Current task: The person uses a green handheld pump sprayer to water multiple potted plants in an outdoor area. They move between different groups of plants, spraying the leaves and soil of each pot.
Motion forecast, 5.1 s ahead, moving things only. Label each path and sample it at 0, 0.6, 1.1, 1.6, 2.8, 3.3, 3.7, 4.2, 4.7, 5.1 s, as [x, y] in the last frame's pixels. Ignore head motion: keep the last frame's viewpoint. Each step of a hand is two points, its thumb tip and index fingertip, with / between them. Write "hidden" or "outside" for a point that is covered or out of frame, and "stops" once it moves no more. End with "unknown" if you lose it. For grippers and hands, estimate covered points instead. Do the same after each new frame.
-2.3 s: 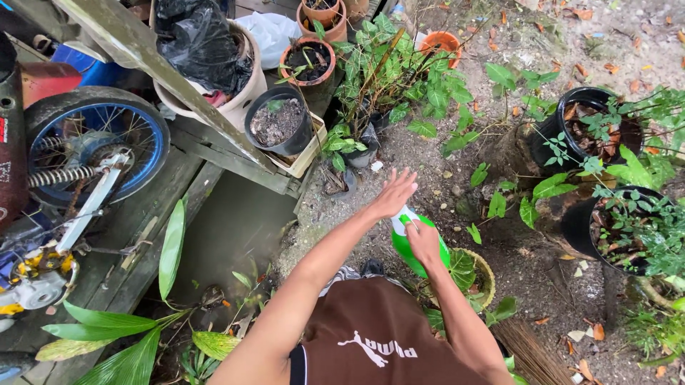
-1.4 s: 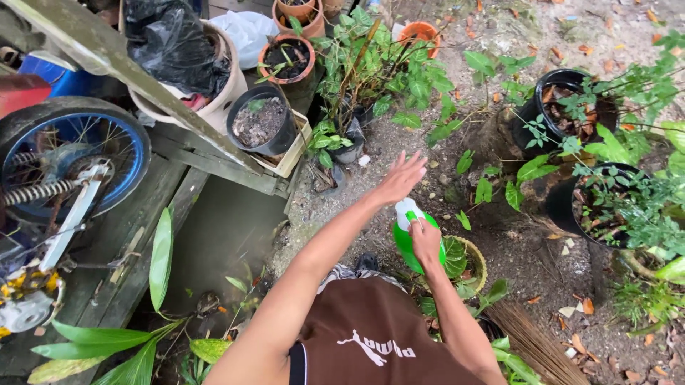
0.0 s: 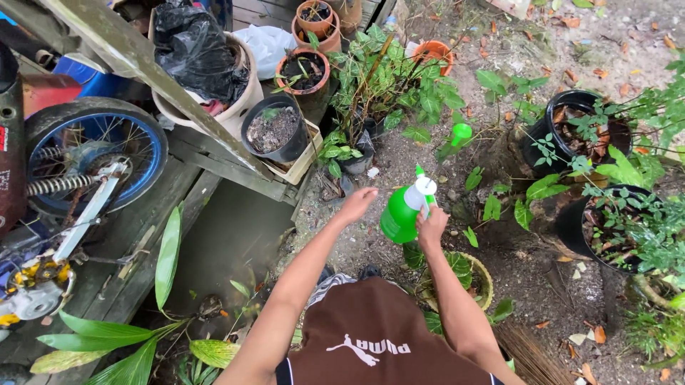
green pump sprayer: [407, 210] [408, 219] [405, 217] [400, 214] [404, 214] [411, 219] [415, 216] [396, 224] [384, 229] [373, 231]
left hand: [377, 190]/[378, 188] [392, 208]/[400, 201] [387, 207]/[393, 200] [383, 206]/[386, 199] [385, 207]/[390, 198] [394, 209]/[399, 200] [394, 207]/[401, 199] [366, 205]/[376, 198] [337, 208]/[346, 202] [329, 210]/[338, 203]
right hand: [431, 203]/[421, 212] [426, 201]/[418, 208] [421, 198]/[412, 206] [416, 194]/[407, 202] [421, 195]/[412, 202] [428, 202]/[420, 207] [430, 203]/[422, 208] [417, 212]/[408, 214] [403, 216]/[396, 219] [393, 218]/[386, 220]

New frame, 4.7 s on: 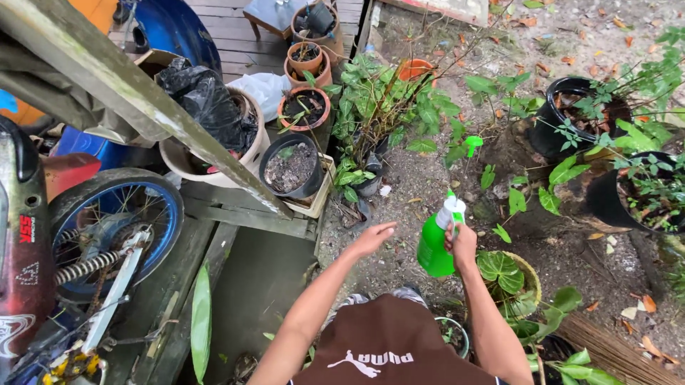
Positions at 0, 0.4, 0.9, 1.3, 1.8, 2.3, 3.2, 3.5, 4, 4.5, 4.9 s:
green pump sprayer: [439, 240] [430, 244] [437, 243] [454, 241] [449, 233] [449, 225] [452, 226] [449, 226] [445, 227] stops
left hand: [391, 228]/[396, 221] [385, 232]/[389, 224] [396, 227]/[399, 220] [418, 222]/[419, 216] [433, 214]/[436, 213] [434, 208]/[437, 202] [443, 178]/[441, 188] [439, 180]/[437, 188] stops
right hand: [455, 223]/[448, 228] [447, 226]/[441, 230] [452, 225]/[446, 228] [465, 222]/[459, 226] [462, 214]/[456, 220] [461, 206]/[455, 212] [462, 211]/[455, 219] [462, 211]/[455, 219] [457, 214]/[450, 222] stops

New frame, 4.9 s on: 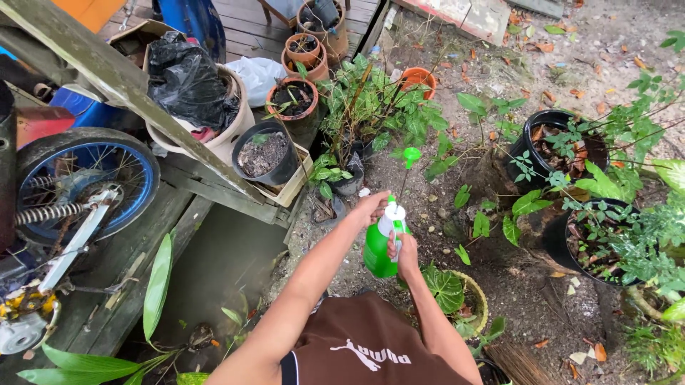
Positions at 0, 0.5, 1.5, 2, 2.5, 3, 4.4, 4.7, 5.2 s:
green pump sprayer: [385, 242] [383, 242] [360, 234] [327, 235] [310, 228] [281, 218] [275, 165] [275, 63] outside
left hand: [391, 192]/[388, 199] [387, 193]/[385, 201] [337, 214]/[341, 212] [297, 218]/[304, 213] [288, 207]/[295, 205] [272, 202]/[276, 196] [263, 178]/[268, 174] [260, 105]/[263, 96] [294, 2]/outside
right hand: [397, 232]/[390, 236] [395, 233]/[388, 238] [362, 211]/[360, 220] [322, 207]/[321, 216] [307, 203]/[306, 212] [278, 192]/[278, 202] [304, 152]/[298, 157] [304, 35]/[292, 53] outside

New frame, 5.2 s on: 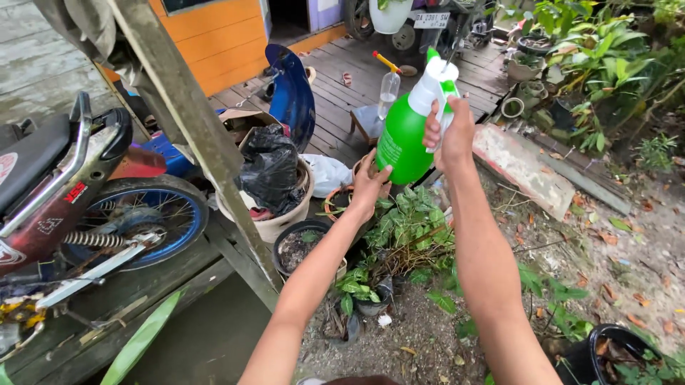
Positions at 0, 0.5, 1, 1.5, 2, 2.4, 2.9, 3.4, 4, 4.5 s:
green pump sprayer: [414, 128] [414, 117] [394, 115] [386, 119] [382, 189] [374, 266] [373, 316] [358, 373] [347, 379] outside
left hand: [390, 167]/[373, 149] [391, 157]/[376, 140] [378, 155]/[364, 139] [371, 159]/[359, 144] [360, 215]/[360, 208] [351, 255]/[354, 252] [353, 303]/[358, 297] [339, 353]/[345, 344] [331, 360]/[334, 348] [326, 364]/[327, 355]
right hand: [452, 94]/[434, 108] [446, 88]/[431, 98] [428, 87]/[413, 99] [416, 90]/[403, 102] [408, 167]/[398, 177] [393, 238]/[385, 245] [388, 296]/[381, 304] [375, 351]/[367, 355] [360, 356]/[353, 361] [354, 360]/[347, 369]

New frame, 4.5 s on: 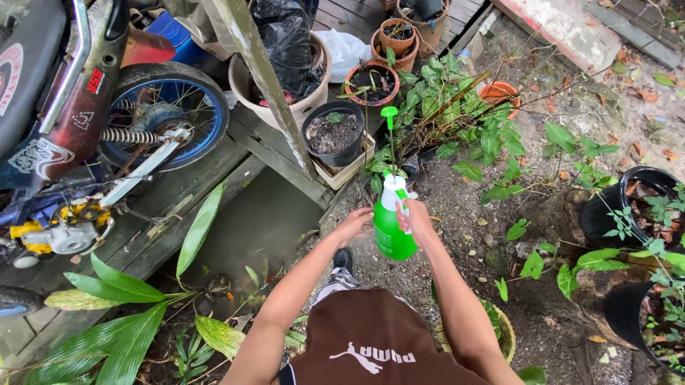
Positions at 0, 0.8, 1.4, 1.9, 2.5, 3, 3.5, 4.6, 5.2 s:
green pump sprayer: [394, 222] [391, 230] [435, 226] [442, 230] [445, 247] [455, 263] [449, 251] [463, 292] [444, 268]
left hand: [375, 212]/[373, 209] [372, 218]/[372, 216] [392, 214]/[393, 211] [397, 217]/[398, 217] [393, 219]/[395, 219] [397, 230]/[400, 230] [403, 235]/[406, 235] [398, 232]/[400, 231] [405, 233]/[402, 228]
right hand: [402, 202]/[397, 209] [400, 209]/[396, 216] [458, 206]/[449, 211] [472, 216]/[459, 220] [471, 239]/[459, 243] [479, 251]/[468, 254] [484, 246]/[469, 249] [488, 283]/[476, 284] [484, 260]/[467, 263]

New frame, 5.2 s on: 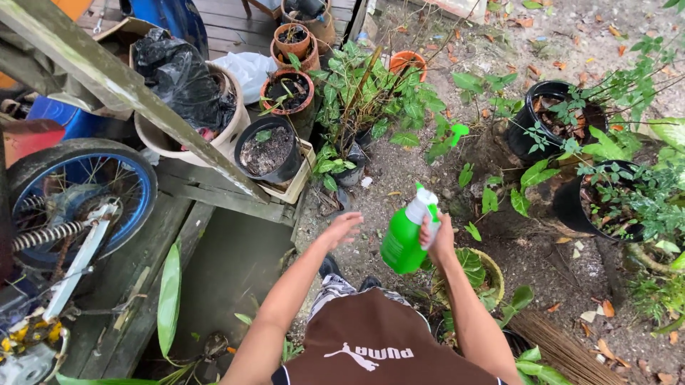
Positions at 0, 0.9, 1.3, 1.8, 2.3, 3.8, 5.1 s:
green pump sprayer: [408, 234] [365, 220] [364, 219] [348, 222] [348, 223] [385, 238] [377, 226]
left hand: [364, 217]/[361, 214] [347, 208]/[354, 225] [346, 204]/[353, 222] [332, 208]/[342, 226] [328, 215]/[332, 223] [321, 213]/[327, 216] [290, 200]/[296, 199]
right hand: [437, 213]/[425, 221] [392, 198]/[381, 205] [394, 200]/[384, 204] [372, 201]/[363, 206] [367, 208]/[360, 212] [413, 236]/[398, 243] [402, 223]/[391, 227]

